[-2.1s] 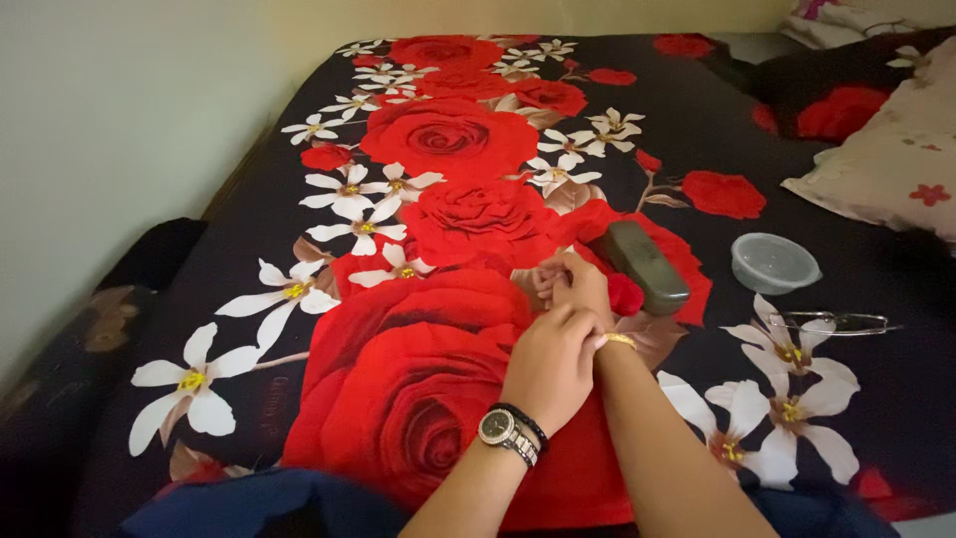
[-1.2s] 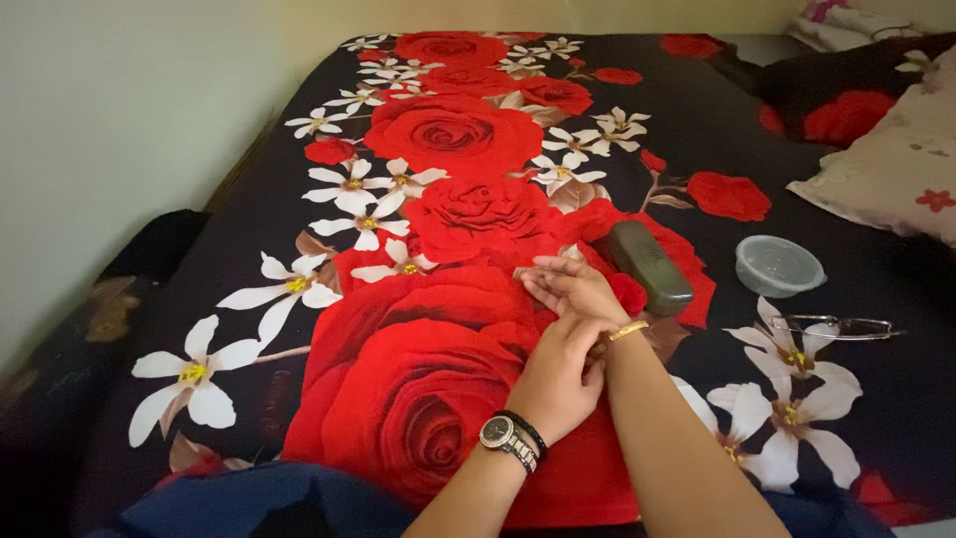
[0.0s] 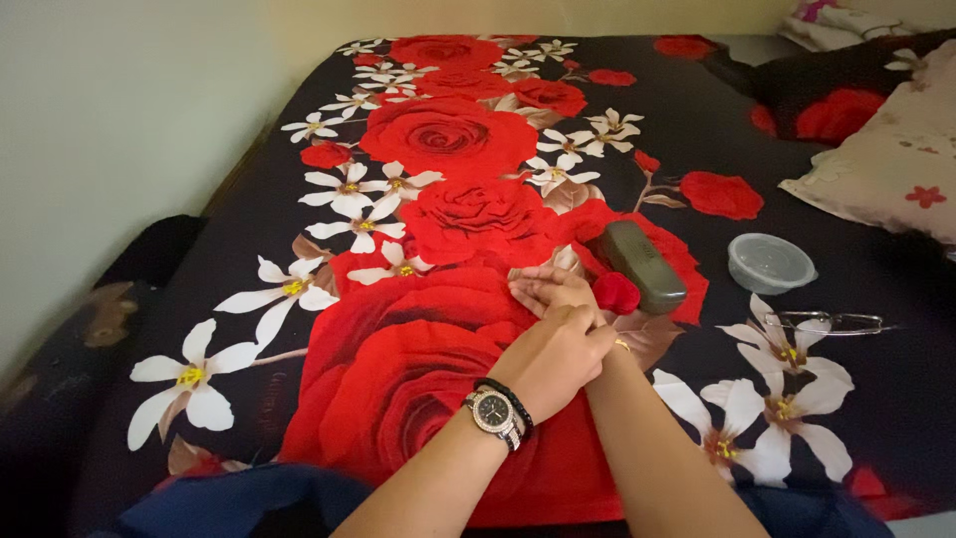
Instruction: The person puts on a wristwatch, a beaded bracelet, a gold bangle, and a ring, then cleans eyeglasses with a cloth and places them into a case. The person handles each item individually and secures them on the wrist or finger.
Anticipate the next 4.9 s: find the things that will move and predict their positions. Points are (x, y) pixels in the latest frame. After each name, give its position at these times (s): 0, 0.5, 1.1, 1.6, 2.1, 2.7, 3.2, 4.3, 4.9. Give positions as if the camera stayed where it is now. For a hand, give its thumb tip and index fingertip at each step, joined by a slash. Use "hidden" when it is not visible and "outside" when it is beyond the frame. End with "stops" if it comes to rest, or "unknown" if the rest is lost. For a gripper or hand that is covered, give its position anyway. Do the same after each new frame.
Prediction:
red heart-shaped ring box: (615, 293) (615, 293) (615, 293) (615, 293) (617, 286) (619, 285) (579, 275) (576, 277) (588, 281)
left hand: (595, 353)/(600, 341) (592, 343)/(599, 337) (595, 336)/(600, 316) (580, 318)/(586, 283) (599, 320)/(590, 273) (605, 317)/(589, 265) (546, 266)/(555, 267) (540, 269)/(561, 261) (553, 276)/(573, 270)
right hand: (534, 285)/(524, 273) (528, 286)/(517, 272) (538, 271)/(527, 258) (613, 265)/(598, 251) (613, 293)/(600, 265) (596, 292)/(606, 264) (576, 296)/(577, 257) (576, 286)/(575, 252) (599, 248)/(583, 248)

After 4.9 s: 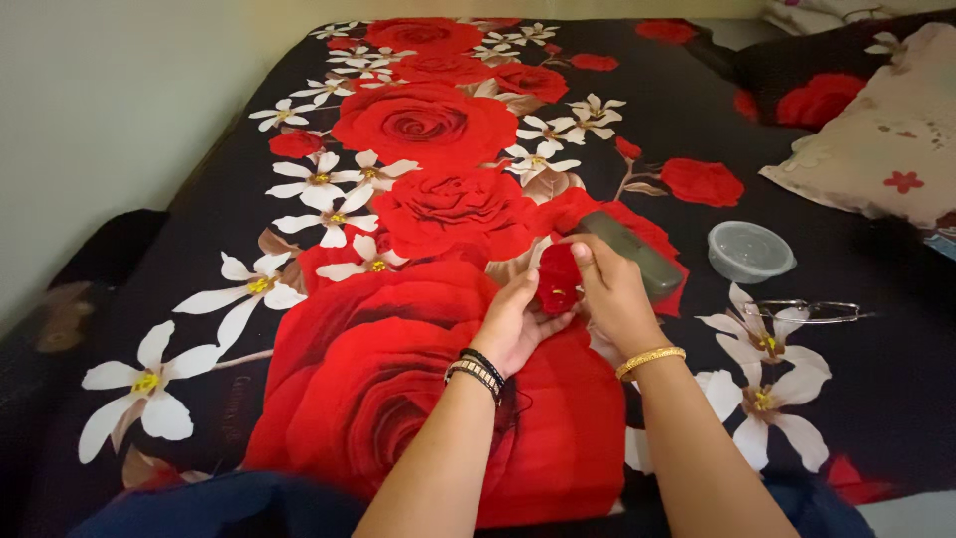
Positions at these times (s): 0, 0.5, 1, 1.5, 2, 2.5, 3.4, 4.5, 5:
small gold ring: (557, 291) (549, 285) (550, 287) (548, 293) (551, 294) (561, 288) (577, 281) (593, 285) (601, 282)
left hand: (530, 272)/(551, 265) (527, 267)/(546, 264) (537, 282)/(550, 270) (542, 290)/(556, 276) (541, 293)/(554, 276) (541, 291)/(556, 279) (539, 300)/(537, 260) (550, 306)/(561, 266) (559, 300)/(556, 271)
right hand: (576, 243)/(560, 242) (573, 279)/(573, 252) (559, 292)/(557, 281) (559, 296)/(557, 288) (559, 295)/(558, 289) (569, 285)/(564, 283) (580, 275)/(572, 274) (595, 280)/(590, 279) (603, 278)/(599, 279)

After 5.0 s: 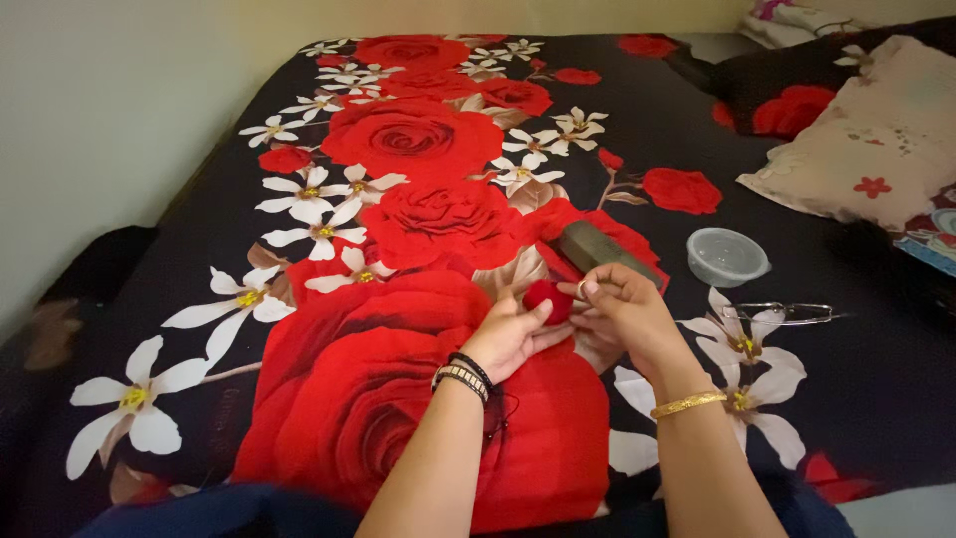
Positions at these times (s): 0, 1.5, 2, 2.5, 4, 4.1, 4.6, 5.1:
small gold ring: (584, 287) (556, 257) (540, 260) (548, 260) (548, 266) (545, 267) (540, 273) (536, 275)
left hand: (545, 305)/(542, 278) (549, 258)/(553, 259) (532, 263)/(538, 264) (500, 243)/(511, 222) (472, 208)/(506, 169) (472, 208)/(506, 167) (479, 210)/(513, 165) (483, 209)/(518, 162)
right hand: (586, 283)/(582, 284) (565, 263)/(561, 258) (543, 279)/(534, 251) (549, 275)/(546, 249) (558, 275)/(549, 258) (556, 275)/(549, 258) (553, 281)/(544, 267) (553, 283)/(543, 270)

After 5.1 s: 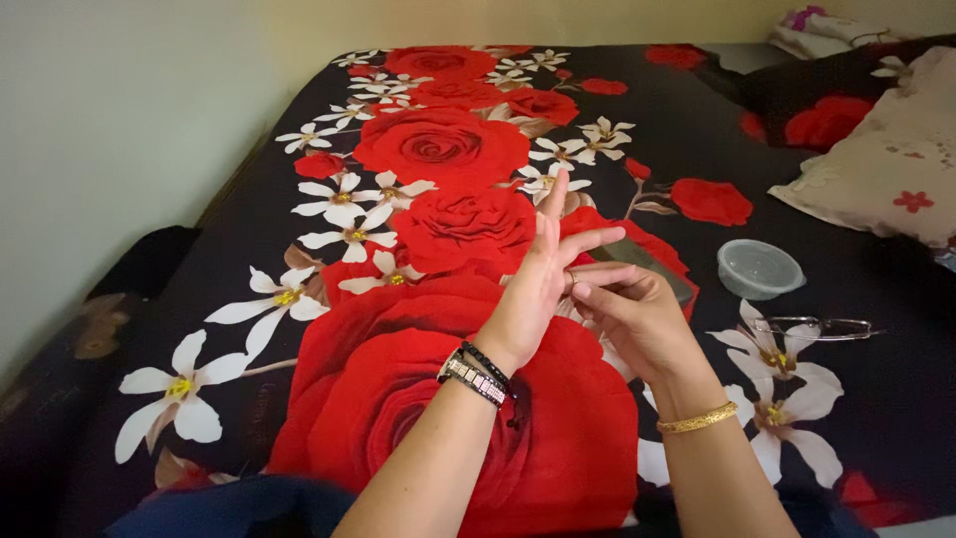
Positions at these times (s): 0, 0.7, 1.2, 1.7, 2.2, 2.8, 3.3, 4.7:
left hand: (527, 215)/(558, 171) (530, 214)/(558, 169) (531, 216)/(559, 171) (528, 219)/(562, 173) (520, 213)/(560, 169) (537, 205)/(580, 166) (628, 243)/(637, 210) (774, 332)/(773, 319)
right hand: (587, 289)/(577, 276) (584, 288)/(575, 277) (582, 291)/(573, 280) (580, 290)/(568, 283) (580, 289)/(570, 280) (597, 286)/(587, 281) (665, 267)/(658, 245) (853, 336)/(852, 326)

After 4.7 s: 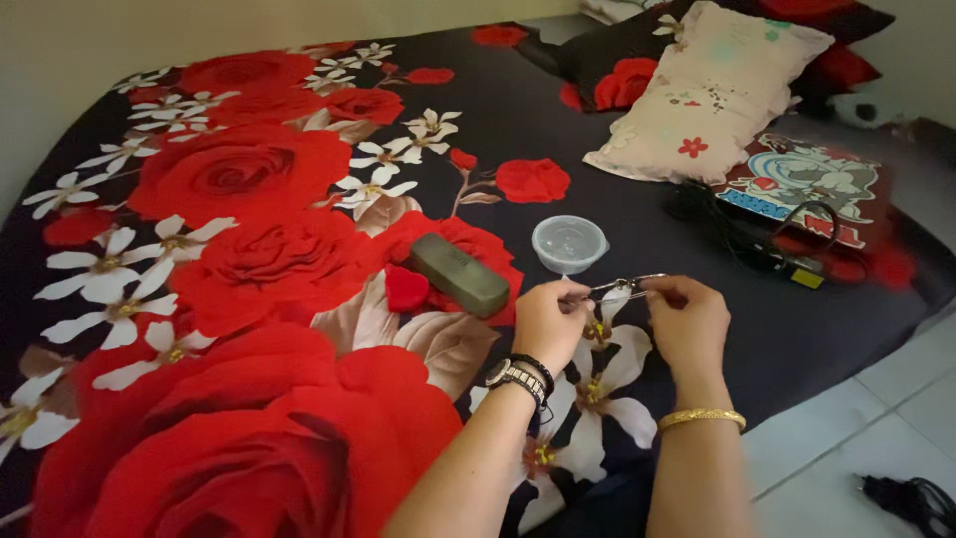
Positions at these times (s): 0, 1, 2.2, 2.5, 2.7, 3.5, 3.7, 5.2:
thin metal-framed eyeglasses: (623, 288) (620, 286) (437, 275) (345, 293) (292, 297) (193, 295) (223, 307) (257, 353)
left hand: (586, 304)/(585, 291) (582, 289)/(582, 291) (421, 250)/(424, 246) (344, 257)/(349, 253) (301, 266)/(307, 262) (232, 319)/(230, 309) (259, 357)/(259, 328) (251, 349)/(249, 349)
right hand: (651, 292)/(650, 282) (623, 305)/(626, 292) (488, 279)/(486, 274) (423, 288)/(421, 286) (378, 298)/(377, 297) (305, 298)/(314, 293) (316, 296)/(326, 291) (385, 308)/(379, 295)

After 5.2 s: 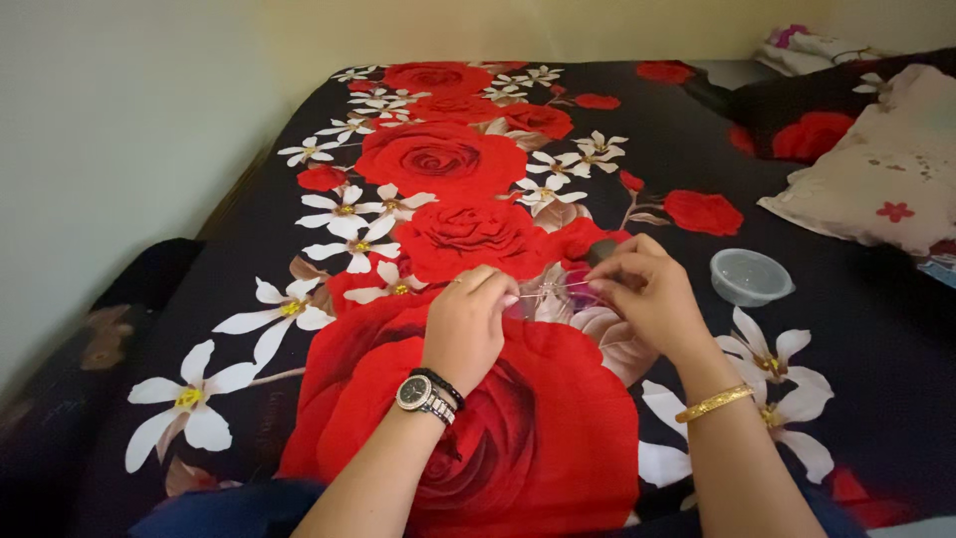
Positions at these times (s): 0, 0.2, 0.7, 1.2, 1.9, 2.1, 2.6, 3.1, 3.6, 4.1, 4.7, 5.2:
thin metal-framed eyeglasses: (553, 294) (557, 296) (558, 276) (573, 224) (580, 167) (571, 174) (566, 207) (557, 230) (554, 238) (558, 252) (567, 266) (575, 295)
left hand: (506, 296)/(509, 295) (501, 289)/(510, 282) (492, 251)/(491, 243) (487, 219)/(482, 202) (477, 201)/(478, 190) (472, 204)/(473, 196) (486, 217)/(482, 210) (495, 224)/(489, 219) (500, 225)/(496, 221) (511, 238)/(515, 232) (524, 258)/(531, 256) (558, 289)/(549, 288)
right hand: (596, 290)/(594, 278) (602, 289)/(599, 281) (622, 260)/(625, 251) (663, 218)/(676, 213) (695, 198)/(703, 195) (681, 195)/(685, 197) (648, 208)/(653, 199) (625, 228)/(624, 216) (614, 241)/(609, 227) (622, 262)/(602, 240) (616, 259)/(621, 216) (611, 278)/(601, 251)

